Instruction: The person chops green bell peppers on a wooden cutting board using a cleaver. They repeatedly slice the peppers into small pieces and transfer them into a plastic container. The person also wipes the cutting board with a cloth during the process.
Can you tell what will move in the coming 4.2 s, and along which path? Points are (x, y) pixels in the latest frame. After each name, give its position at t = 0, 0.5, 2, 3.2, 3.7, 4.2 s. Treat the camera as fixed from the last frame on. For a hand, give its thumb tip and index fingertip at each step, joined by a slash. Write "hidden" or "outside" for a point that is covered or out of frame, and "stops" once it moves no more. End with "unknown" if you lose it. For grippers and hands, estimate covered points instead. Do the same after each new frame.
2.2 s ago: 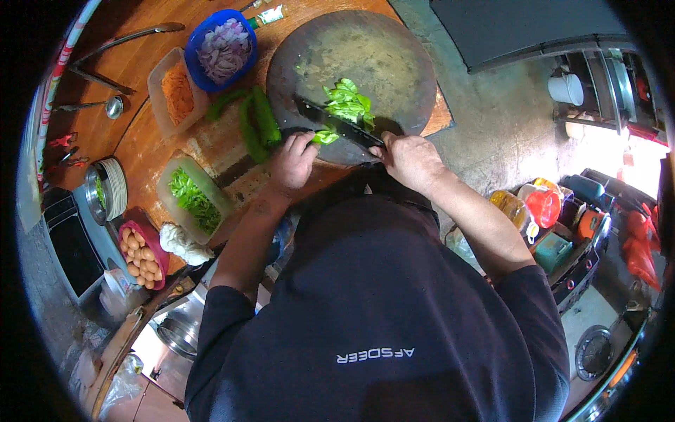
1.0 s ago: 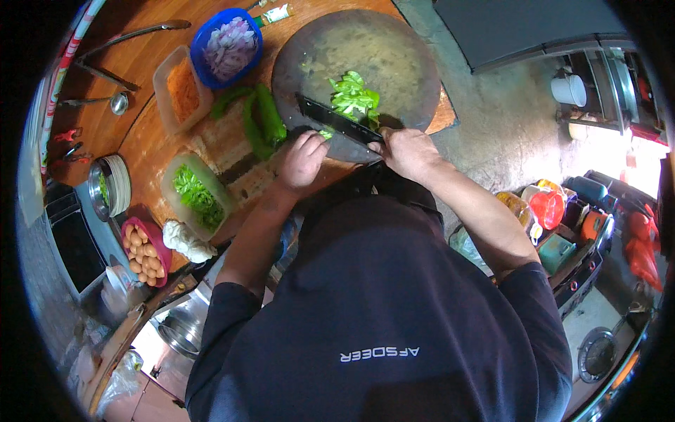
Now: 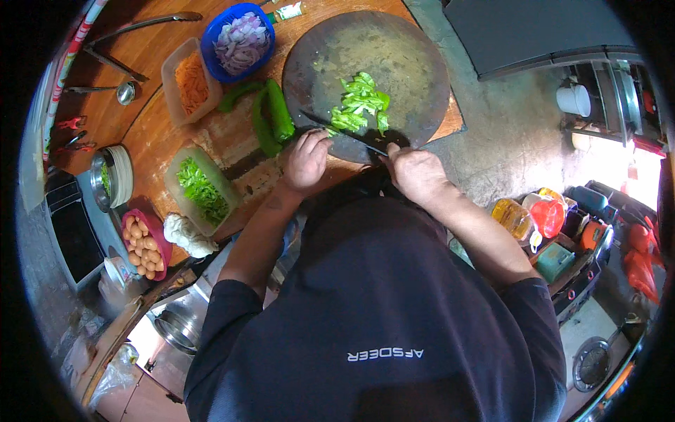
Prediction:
black cleaver: (345, 133) (402, 115) (226, 156) (400, 118) (390, 113) (384, 86)
clear plastic container of chopped green pepper: (201, 190) (201, 190) (201, 190) (173, 119) (165, 111) (162, 118)
pile of sliced green pepper: (361, 102) (359, 103) (205, 175) hidden hidden hidden
left hand: (325, 147)/(329, 141) (366, 141)/(345, 87) (202, 167)/(185, 163) (181, 154)/(177, 152) (158, 146)/(159, 148) (251, 96)/(246, 87)
right hand: (384, 159)/(398, 158) (410, 143)/(420, 153) (243, 182)/(250, 175) (406, 148)/(414, 151) (395, 148)/(401, 153) (397, 122)/(410, 113)

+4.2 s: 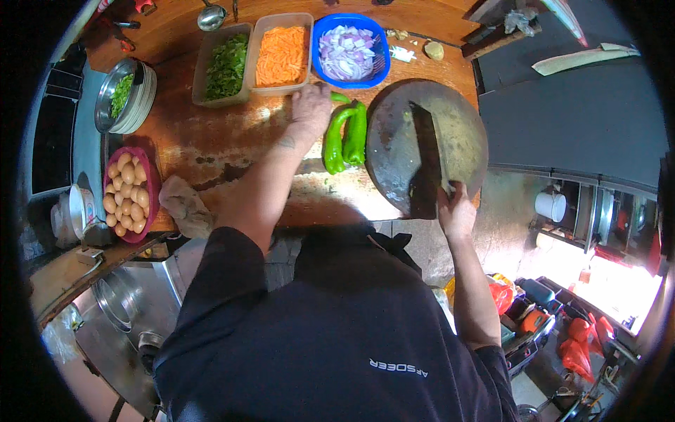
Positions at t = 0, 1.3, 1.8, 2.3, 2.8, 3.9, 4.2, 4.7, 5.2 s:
black cleaver: (442, 158) (434, 138) (450, 128) (457, 129) (441, 137) (449, 147) (451, 138) (459, 137) (474, 166)
bunch of whole green peppers: (345, 132) (310, 170) (258, 198) hidden hidden hidden hidden hidden hidden
off-white wiping cloth: (186, 206) (186, 206) (186, 206) (186, 206) (180, 197) (329, 198) (259, 223) (215, 250) (285, 198)
left hand: (326, 105)/(323, 93) (318, 175)/(289, 142) (273, 192)/(255, 200) (284, 195)/(265, 195) (203, 196)/(181, 193) (326, 224)/(338, 225) (260, 248)/(268, 242) (221, 250)/(216, 246) (254, 192)/(260, 171)
right hand: (440, 191)/(452, 188) (438, 169)/(450, 144) (454, 159)/(460, 138) (461, 161)/(472, 146) (444, 168)/(458, 150) (447, 173)/(458, 158) (453, 168)/(466, 153) (460, 170)/(468, 156) (467, 203)/(478, 188)

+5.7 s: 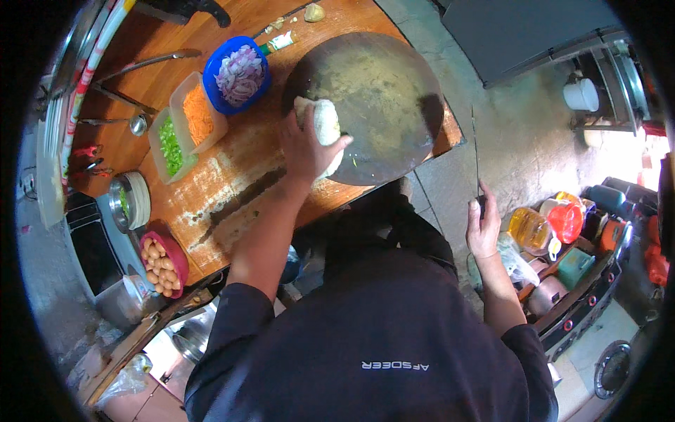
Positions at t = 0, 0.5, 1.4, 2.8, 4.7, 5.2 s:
black cleaver: (477, 158) (471, 168) (466, 175) (259, 245) (350, 97) (350, 97)
off-white wiping cloth: (322, 129) (295, 96) (349, 204) (217, 281) (270, 271) (231, 286)
left hand: (346, 141)/(313, 105) (309, 101)/(285, 88) (346, 218)/(358, 207) (201, 296)/(193, 273) (259, 278)/(260, 283) (220, 303)/(220, 299)
right hand: (473, 203)/(480, 183) (468, 203)/(474, 185) (458, 220)/(464, 206) (305, 224)/(315, 224) (380, 174)/(371, 156) (361, 205)/(358, 187)

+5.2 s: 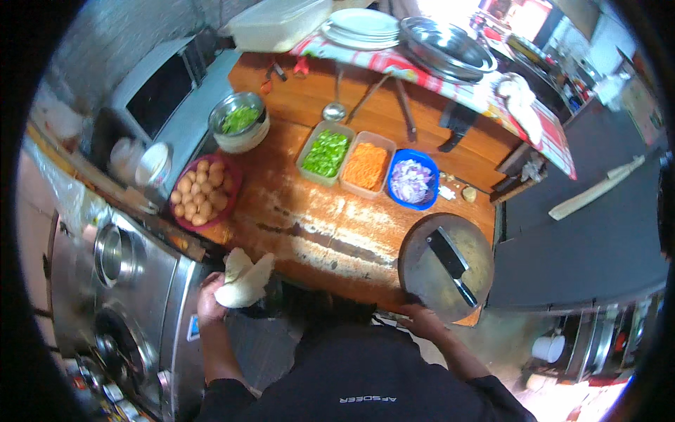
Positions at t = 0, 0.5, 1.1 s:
off-white wiping cloth: (245, 279) (318, 248) (356, 229)
left hand: (221, 279)/(225, 276) (331, 269)/(330, 246) (352, 244)/(361, 235)
right hand: (399, 320)/(402, 308) (403, 346)/(410, 335) (359, 413)/(361, 409)

